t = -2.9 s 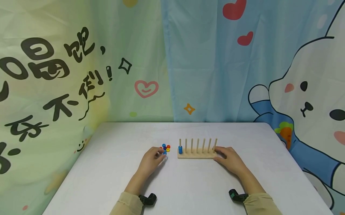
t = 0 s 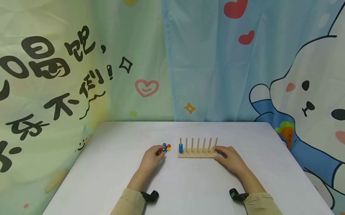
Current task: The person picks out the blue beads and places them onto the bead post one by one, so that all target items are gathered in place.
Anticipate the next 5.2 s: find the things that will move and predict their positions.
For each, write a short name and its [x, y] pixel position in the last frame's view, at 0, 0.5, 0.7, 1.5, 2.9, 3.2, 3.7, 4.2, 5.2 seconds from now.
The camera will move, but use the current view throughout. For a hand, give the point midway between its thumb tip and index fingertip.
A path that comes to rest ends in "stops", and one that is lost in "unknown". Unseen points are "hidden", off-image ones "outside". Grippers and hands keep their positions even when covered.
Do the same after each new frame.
blue bead: [165, 150] [165, 151] [166, 153] [165, 153] [175, 138] [179, 137] [180, 138] [181, 140] [181, 143]
left hand: [170, 149] [169, 151] [169, 152] [170, 152] [180, 137] [184, 137] [185, 137] [185, 139] [177, 140]

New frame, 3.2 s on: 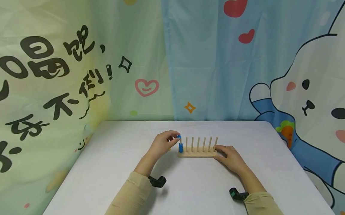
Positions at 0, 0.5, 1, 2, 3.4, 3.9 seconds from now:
left hand: [184, 136] [185, 136] [185, 139] [177, 139] [169, 143] [169, 143]

